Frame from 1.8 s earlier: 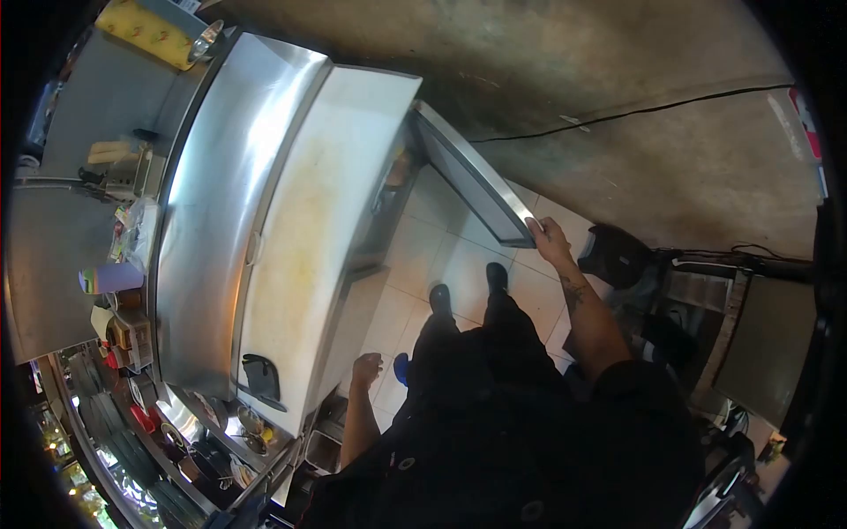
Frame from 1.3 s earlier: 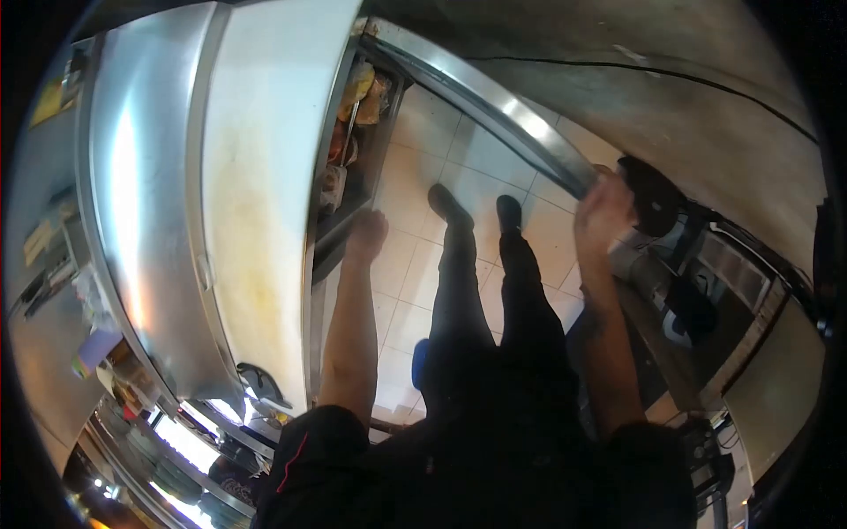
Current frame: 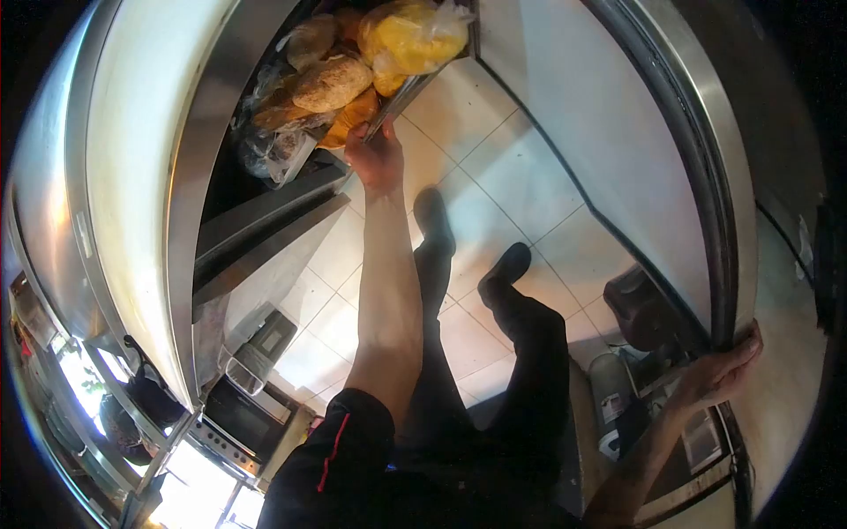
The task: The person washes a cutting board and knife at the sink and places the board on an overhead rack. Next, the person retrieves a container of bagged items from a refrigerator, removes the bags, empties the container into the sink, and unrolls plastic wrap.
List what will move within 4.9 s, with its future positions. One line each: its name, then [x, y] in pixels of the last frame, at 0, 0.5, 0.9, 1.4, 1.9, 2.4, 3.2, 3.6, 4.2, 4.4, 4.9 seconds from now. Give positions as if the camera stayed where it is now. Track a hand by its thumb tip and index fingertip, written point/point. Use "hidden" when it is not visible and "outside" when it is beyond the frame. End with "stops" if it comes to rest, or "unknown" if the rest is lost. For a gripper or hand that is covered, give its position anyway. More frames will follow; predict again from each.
steel refrigerator door: [635, 159] [646, 146] [606, 142] [412, 228] hidden hidden hidden hidden hidden hidden hidden
rectangular steel food pan: [357, 93] [409, 112] [399, 267] [264, 475] [234, 508] [189, 498] outside [295, 528] [307, 527] [309, 526] [314, 525]
knotted clear bag of yellow food: [410, 37] [465, 116] [459, 306] outside outside outside outside outside outside outside outside
round bag of beige food: [331, 82] [371, 141] [359, 301] [254, 501] [234, 526] [209, 527] outside outside outside stops
oval bag of beige food: [310, 40] [363, 78] [346, 233] [199, 474] [160, 500] [137, 493] outside outside outside outside outside
bunch of bagged orange food: [275, 112] [309, 131] [312, 252] [226, 428] [195, 449] [184, 483] outside outside outside stops
small bag of orange food: [349, 119] [375, 187] [365, 342] [287, 518] outside outside outside outside outside stops
small bag of orange food: [348, 24] [413, 67] [433, 194] [273, 383] [194, 423] [126, 446] [240, 519] [276, 517] [297, 521] [299, 521] [306, 522]
crumpled clear plastic bag: [271, 148] [272, 150] [280, 279] [207, 478] [193, 503] [227, 527] outside outside outside stops
left hand: [361, 127]/[361, 107] [393, 200]/[389, 178] [372, 363]/[376, 328] outside/[296, 508] outside outside outside outside outside outside outside
right hand: [756, 345]/[751, 317] [759, 340]/[754, 316] [727, 366]/[731, 339] [449, 409]/[445, 387] outside unknown

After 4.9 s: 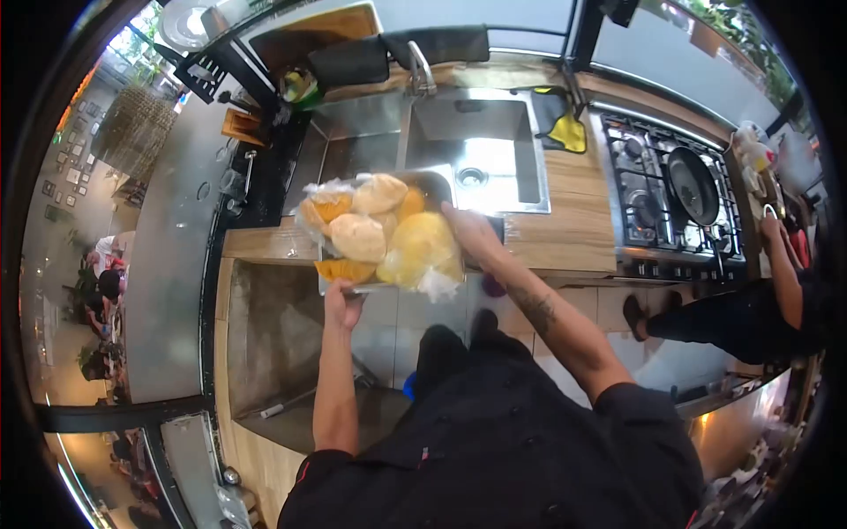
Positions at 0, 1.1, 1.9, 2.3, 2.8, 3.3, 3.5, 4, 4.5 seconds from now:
small bag of yellow food: hidden [416, 249] [366, 196] [361, 130] [496, 142] [505, 183] [494, 190] stops
knotted clear bag of yellow food: [421, 251] [369, 210] [400, 210] [399, 201] [443, 190] [443, 190] [443, 190] [383, 207] [388, 212]
small bag of orange food: [345, 270] [328, 245] stops
left hand: [346, 283]/[350, 274] [392, 261]/[413, 271] [351, 180]/[349, 195] [361, 119]/[354, 132] [499, 117]/[489, 122] [508, 171]/[494, 177] [487, 139]/[474, 144] [366, 195]/[364, 190] [375, 225]/[378, 211]
right hand: [447, 209]/[448, 226] [391, 193]/[391, 186] [388, 169]/[391, 165] [431, 192]/[446, 164] [532, 198]/[538, 187] [566, 196]/[568, 188] [510, 196]/[510, 183] [411, 236]/[410, 201] [413, 222]/[404, 194]

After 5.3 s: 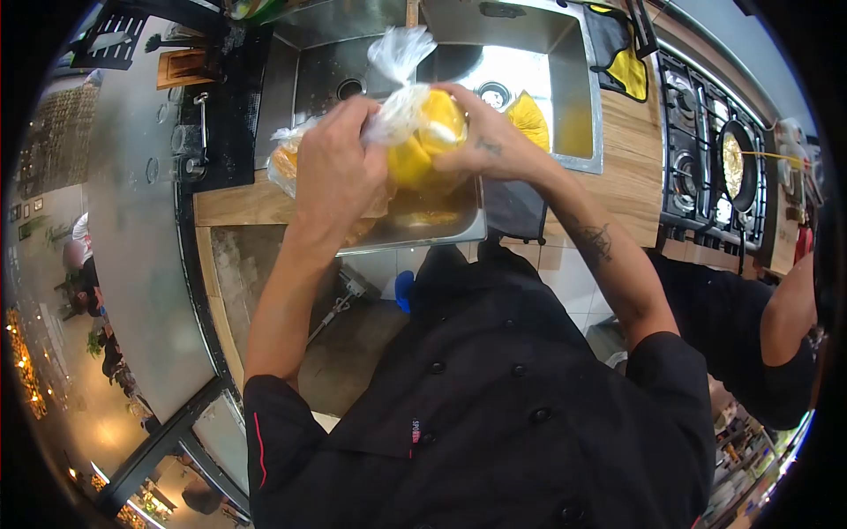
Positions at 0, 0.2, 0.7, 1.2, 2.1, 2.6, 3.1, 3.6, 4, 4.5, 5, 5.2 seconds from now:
knotted clear bag of yellow food: [423, 132] [474, 69] [520, 104] [491, 121] stops
round bag of beige food: [348, 186] [348, 186] [348, 186] [363, 189] [334, 177] [303, 175] [234, 172] [241, 180] stops
oval bag of beige food: [372, 129] [372, 129] [372, 129] [365, 132] [380, 98] [361, 191] [218, 186] [217, 198] stops
bunch of bagged orange food: [286, 161] [286, 161] [286, 161] [286, 161] [286, 161] [286, 161] [286, 161] [292, 164] [293, 168] [305, 164] [330, 125] [343, 130]
crumpled clear plastic bag: [279, 156] [279, 156] [279, 156] [279, 156] [279, 156] [279, 156] [279, 156] [287, 165] [286, 166] [289, 175] [299, 135] [291, 118]
left hand: [376, 133]/[380, 114] [430, 66]/[434, 47] [499, 105]/[494, 96] [372, 200]/[342, 160] [298, 193]/[313, 166] [257, 213]/[275, 178] [218, 178]/[206, 197] [233, 190]/[216, 175] [288, 201]/[270, 185] [273, 175]/[273, 174] [258, 131]/[266, 115] [241, 122]/[256, 95]
right hand: [445, 162]/[436, 93] [486, 106]/[487, 47] [494, 118]/[504, 90] [401, 118]/[375, 91] [353, 118]/[356, 89] [332, 155]/[331, 153] [360, 177]/[354, 139] [304, 188]/[273, 141] [297, 182]/[288, 148] [315, 186]/[315, 152] [310, 145]/[312, 109] [332, 128]/[335, 97]

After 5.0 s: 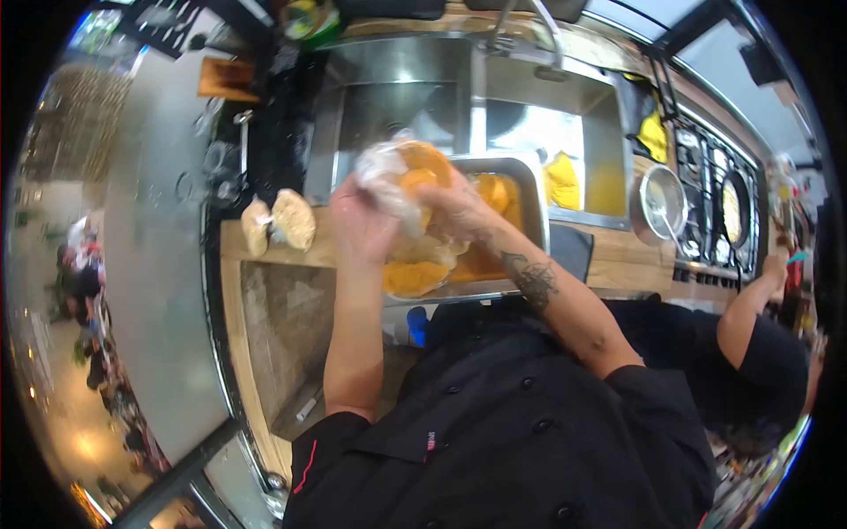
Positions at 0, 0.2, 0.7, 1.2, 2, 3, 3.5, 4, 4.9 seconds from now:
bunch of bagged orange food: [421, 175] [440, 183] [575, 168] [641, 110] [644, 119] stops
small bag of orange food: [414, 276] [414, 276] [414, 276] [428, 275] [423, 208] [642, 77] [649, 89] stops
small bag of orange food: [494, 194] [494, 194] [494, 194] [494, 194] [491, 175] [647, 69] [649, 80] stops
bunch of bagged tan food: [430, 247] [430, 247] [430, 247] [430, 247] [430, 247] [456, 217] [438, 224] [446, 225] [416, 228]
crumpled clear plastic bag: [384, 179] [384, 159] [418, 178] [408, 251] [416, 257] [439, 253] [413, 246] [404, 235] [394, 234]
left hand: [360, 169]/[374, 153] [346, 155]/[364, 129] [389, 207]/[383, 210] [425, 261]/[406, 235] [426, 207]/[420, 201] [466, 228]/[419, 171] [433, 208]/[413, 199] [411, 180]/[416, 189] [395, 243]/[400, 199]
right hand: [414, 194]/[407, 155] [447, 181]/[436, 148] [590, 158]/[573, 152] [633, 99]/[647, 81] [520, 180]/[511, 170] [642, 72]/[651, 63] [462, 238]/[459, 213] [512, 194]/[513, 193] [433, 268]/[423, 217]

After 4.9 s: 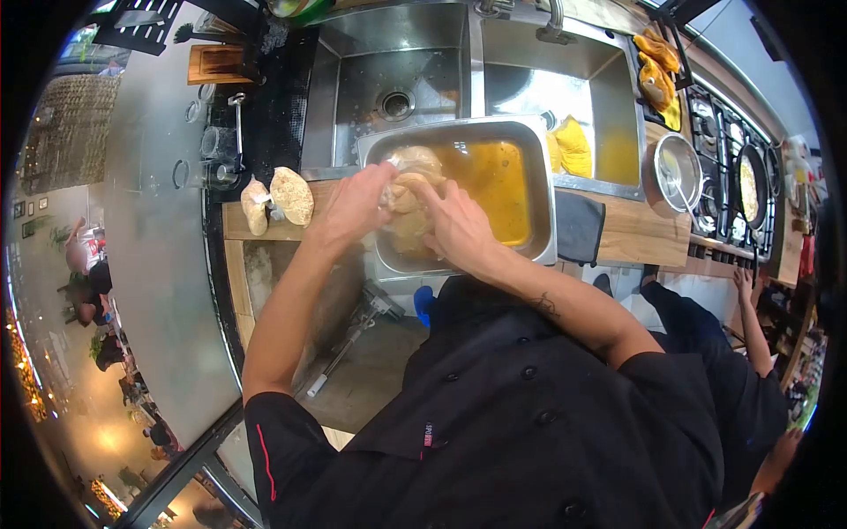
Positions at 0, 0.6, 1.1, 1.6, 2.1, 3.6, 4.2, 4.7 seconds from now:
rectangular steel food pan: [458, 196] [458, 196] [458, 196] [458, 196] [458, 196] [458, 196] [452, 119] [342, 78]
bunch of bagged tan food: [412, 198] [418, 194] [412, 199] [423, 186] [513, 149] [581, 11] stops
crumpled clear plastic bag: [390, 205] [388, 214] [376, 215] [403, 223] [531, 121] [379, 182] [320, 158] [333, 141]
left hand: [391, 215]/[394, 169] [400, 185]/[392, 169] [388, 177]/[391, 169] [414, 193]/[408, 161] [532, 130]/[524, 96] [374, 163]/[354, 157] [299, 156]/[300, 152] [343, 130]/[341, 130]
right hand: [432, 239]/[419, 187] [437, 245]/[426, 187] [443, 227]/[435, 164] [436, 188]/[451, 167] [525, 131]/[511, 106] [561, 120]/[559, 120] [526, 111]/[523, 111] [410, 63]/[402, 58]

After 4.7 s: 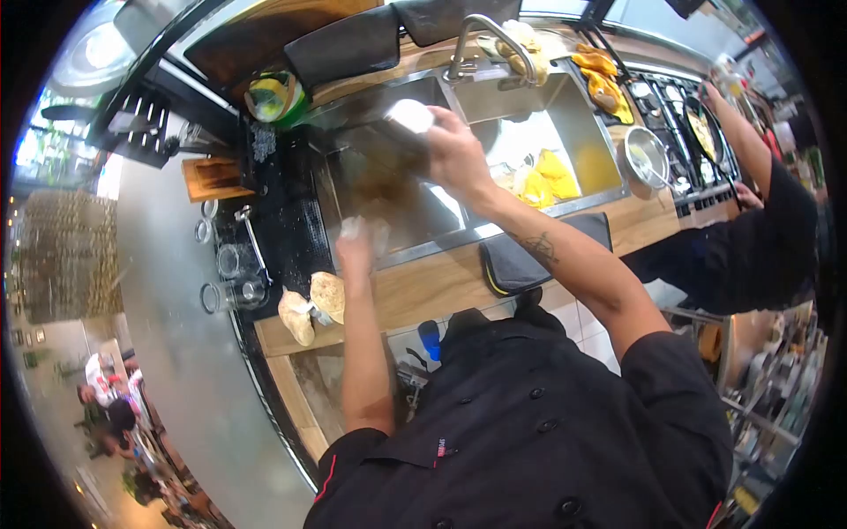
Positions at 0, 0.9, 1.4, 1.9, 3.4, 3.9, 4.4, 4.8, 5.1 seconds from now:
rectangular steel food pan: [384, 172] [458, 194] [554, 258] [671, 296] hidden hidden hidden hidden hidden
crumpled clear plastic bag: [364, 235] [341, 213] [495, 218] [692, 309] hidden hidden hidden hidden hidden
blue hand towel: hidden hidden hidden [769, 464] hidden hidden hidden [765, 451] [770, 442]
left hand: [371, 223]/[367, 223] [321, 197]/[341, 195] [500, 197]/[505, 188] [696, 298]/[689, 277] [745, 485]/[748, 483] [757, 478]/[764, 468] [762, 470]/[768, 464] [744, 469]/[745, 461] [728, 465]/[728, 461]
right hand: [438, 147]/[431, 144] [506, 216]/[506, 212] [584, 238]/[602, 227] [696, 324]/[695, 319] [719, 508]/[719, 506] unknown

